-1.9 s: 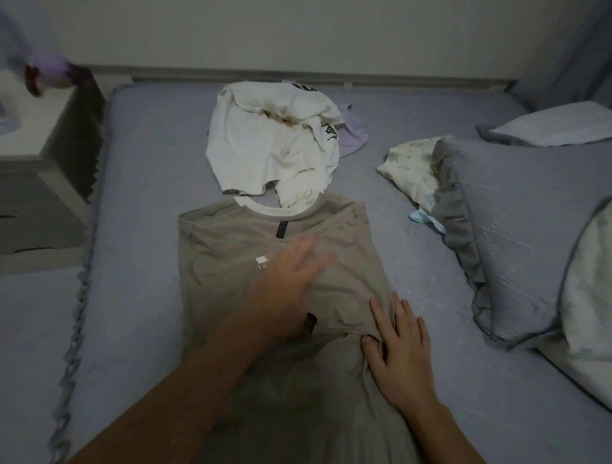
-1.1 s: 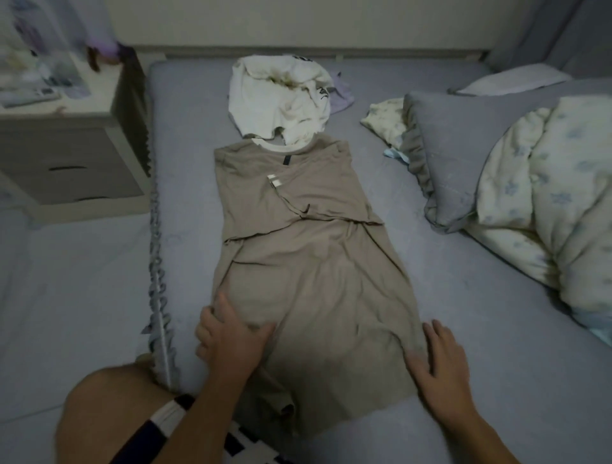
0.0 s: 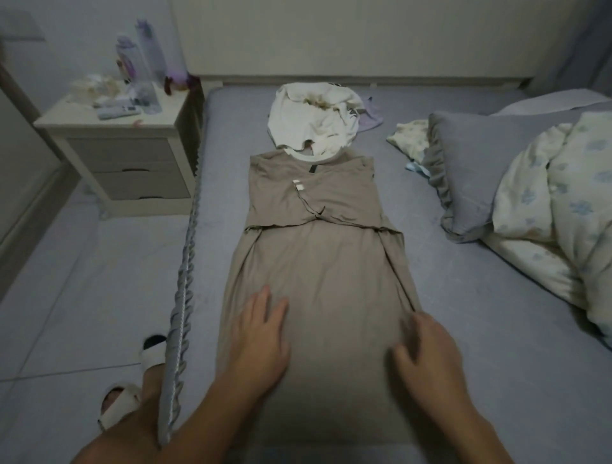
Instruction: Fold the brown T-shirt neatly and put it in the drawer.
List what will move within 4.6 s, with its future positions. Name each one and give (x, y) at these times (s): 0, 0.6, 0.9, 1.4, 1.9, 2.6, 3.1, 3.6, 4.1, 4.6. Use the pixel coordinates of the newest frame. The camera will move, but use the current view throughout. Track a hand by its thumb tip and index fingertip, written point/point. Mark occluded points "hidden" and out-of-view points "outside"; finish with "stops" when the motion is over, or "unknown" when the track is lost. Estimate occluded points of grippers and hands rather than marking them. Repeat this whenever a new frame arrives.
brown T-shirt with white collar: (320, 282) (321, 273) (319, 276) (323, 291) (325, 290) (317, 263) (313, 220) (315, 217) (314, 235) (312, 261)
left hand: (284, 330)/(284, 291) (281, 290)/(273, 270) (281, 334)/(278, 313) (243, 373)/(214, 328) (239, 415)/(259, 372) (221, 319)/(237, 313) (243, 158)/(249, 171) (250, 194)/(241, 206) (246, 290)/(240, 294) (278, 221)/(287, 204)
right hand: (397, 349)/(412, 320) (367, 262)/(388, 244) (341, 317)/(352, 284) (438, 382)/(417, 359) (426, 397)/(401, 372) (421, 305)/(415, 302) (371, 166)/(374, 175) (390, 196)/(388, 199) (409, 267)/(409, 279) (362, 214)/(353, 198)

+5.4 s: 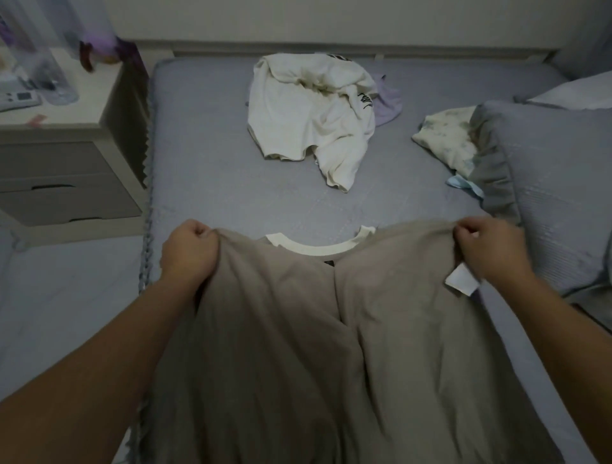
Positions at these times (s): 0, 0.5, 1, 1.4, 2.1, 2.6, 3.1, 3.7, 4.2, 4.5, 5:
brown T-shirt with white collar: (344, 349) (332, 350) (328, 358) (353, 363) (348, 405) outside (368, 407) (374, 461) outside outside outside
left hand: (208, 229)/(211, 234) (302, 306)/(300, 265) (240, 276)/(220, 246) (224, 353)/(219, 350) (210, 361)/(220, 361) (273, 292)/(265, 275) (303, 338)/(263, 296) (340, 366)/(344, 315) (353, 387)/(345, 385) (346, 373)/(344, 364) (361, 383)/(354, 388)
right hand: (462, 225)/(455, 228) (350, 295)/(353, 256) (387, 278)/(406, 248) (271, 442)/(293, 364) outside outside/(498, 445) outside/(468, 443) (482, 462)/(506, 443) (488, 379)/(484, 389) (489, 395)/(478, 387) outside/(463, 397)

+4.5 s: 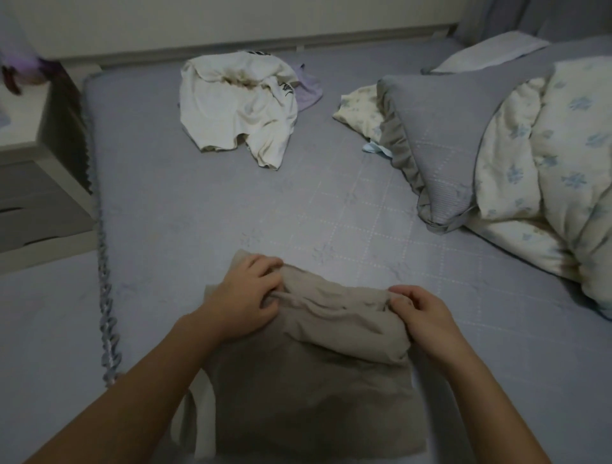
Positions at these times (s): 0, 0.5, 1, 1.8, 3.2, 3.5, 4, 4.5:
brown T-shirt with white collar: (311, 368) (303, 374) (309, 375) (298, 381) outside hidden hidden hidden
left hand: (278, 302)/(278, 298) (280, 299)/(274, 302) (277, 306)/(261, 301) (262, 308)/(266, 281) outside unknown
right hand: (390, 298)/(384, 296) (369, 349)/(364, 299) (381, 302)/(381, 292) (357, 317)/(374, 284) (187, 303)/(180, 295) outside unknown

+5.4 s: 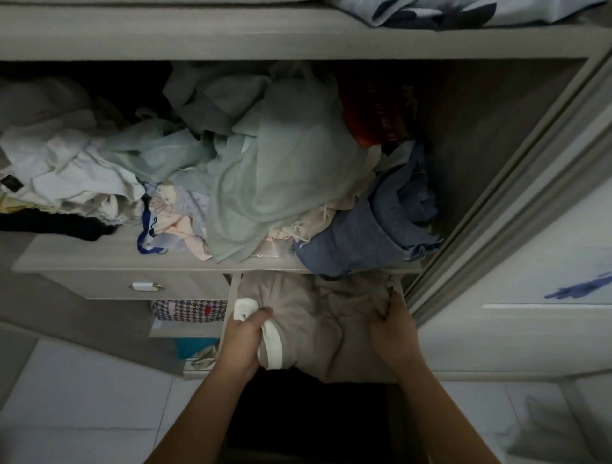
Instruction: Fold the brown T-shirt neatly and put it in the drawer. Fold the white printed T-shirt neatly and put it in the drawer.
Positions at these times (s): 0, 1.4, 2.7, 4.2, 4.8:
brown T-shirt with white collar: (320, 323) (448, 461) hidden hidden hidden
left hand: (270, 312)/(267, 307) outside unknown
right hand: (372, 311)/(377, 297) outside outside outside outside

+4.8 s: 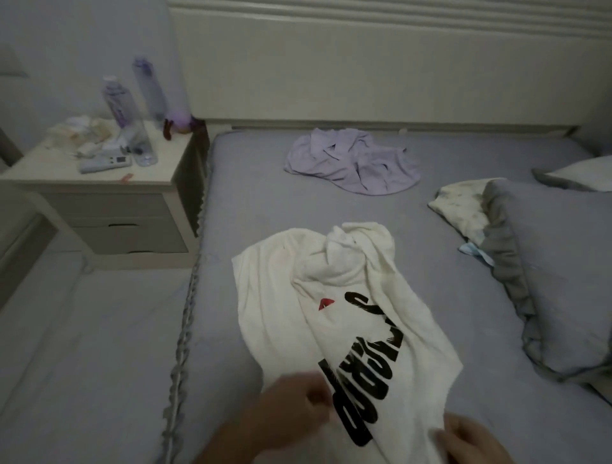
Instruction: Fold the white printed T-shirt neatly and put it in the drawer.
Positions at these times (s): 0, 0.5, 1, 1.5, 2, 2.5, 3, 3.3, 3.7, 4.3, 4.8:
white printed T-shirt: (344, 340) (326, 300) (321, 292) (317, 290) (304, 271) (322, 286) (332, 324) (339, 336) (345, 323) (350, 299) (356, 321)
left hand: (323, 410)/(331, 406) (256, 253)/(237, 258) (224, 272)/(220, 257) (298, 294)/(309, 280) (243, 247)/(223, 242) (210, 257)/(205, 243) (339, 420)/(328, 406) (332, 396)/(346, 380) (294, 311)/(285, 277) (300, 317)/(291, 291) (248, 418)/(245, 392)
right hand: (427, 430)/(432, 422) (368, 238)/(400, 234) (417, 268)/(450, 254) (337, 263)/(334, 253) (364, 258)/(378, 255) (457, 314)/(463, 311) (390, 380)/(416, 374) (409, 333)/(465, 316) (367, 310)/(412, 303) (372, 309)/(395, 284) (434, 307)/(443, 291)

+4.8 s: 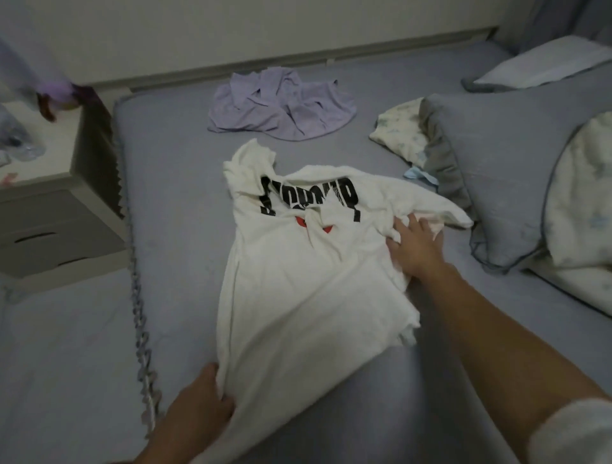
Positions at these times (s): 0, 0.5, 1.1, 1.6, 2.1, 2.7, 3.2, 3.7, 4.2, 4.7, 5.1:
white printed T-shirt: (316, 273) (312, 284) (335, 345) (343, 351) (326, 274) (305, 247) (300, 253) (312, 252) (301, 259) (294, 260) (299, 263)
left hand: (232, 396)/(224, 372) (262, 424)/(254, 407) (245, 452)/(241, 423) (221, 411)/(212, 375) (227, 262)/(221, 242) (173, 210)/(163, 188) (170, 208)/(174, 197) (208, 250)/(212, 246) (154, 240)/(165, 248) (90, 202)/(83, 204) (139, 240)/(149, 244)
right hand: (390, 238)/(397, 220) (366, 327)/(369, 329) (448, 403)/(437, 386) (469, 385)/(491, 350) (292, 237)/(294, 215) (307, 202)/(316, 184) (327, 214)/(346, 196) (260, 242)/(272, 214) (324, 226)/(340, 204) stops

